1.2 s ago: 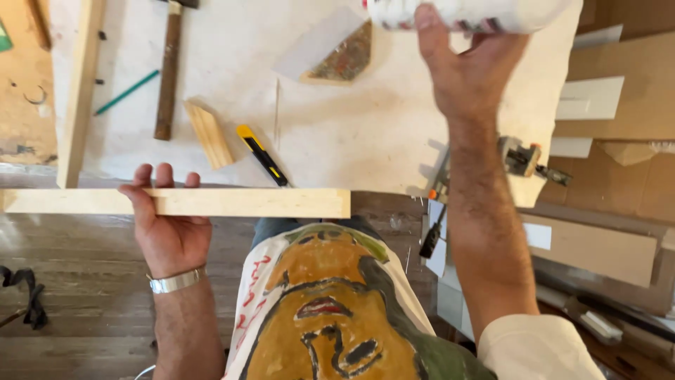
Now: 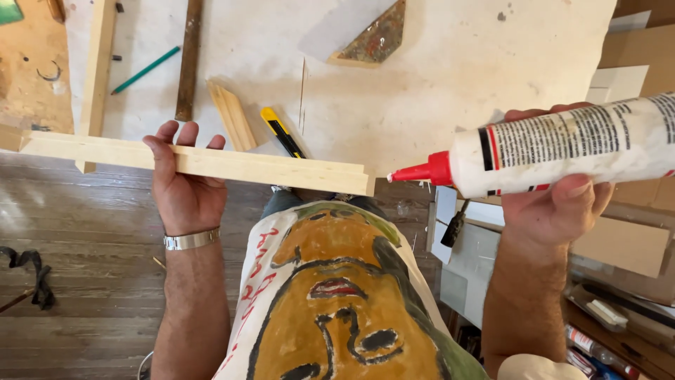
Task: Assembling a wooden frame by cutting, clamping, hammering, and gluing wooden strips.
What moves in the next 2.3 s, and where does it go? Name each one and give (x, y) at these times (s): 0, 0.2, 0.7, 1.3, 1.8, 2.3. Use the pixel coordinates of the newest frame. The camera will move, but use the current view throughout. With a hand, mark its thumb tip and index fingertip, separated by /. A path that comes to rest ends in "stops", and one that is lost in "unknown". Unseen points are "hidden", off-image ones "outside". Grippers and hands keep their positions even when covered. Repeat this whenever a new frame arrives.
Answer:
long pale wooden strip: (190, 160) (194, 162) (201, 164) (203, 165) stops
white glue bottle with red nozzle: (559, 148) (548, 144) (537, 145) (536, 138) (535, 128) (532, 139)
right hand: (573, 174)/(590, 118) (546, 168)/(594, 115) (531, 167)/(563, 118) (531, 156)/(572, 108) (532, 153)/(561, 111) (531, 157)/(571, 108)

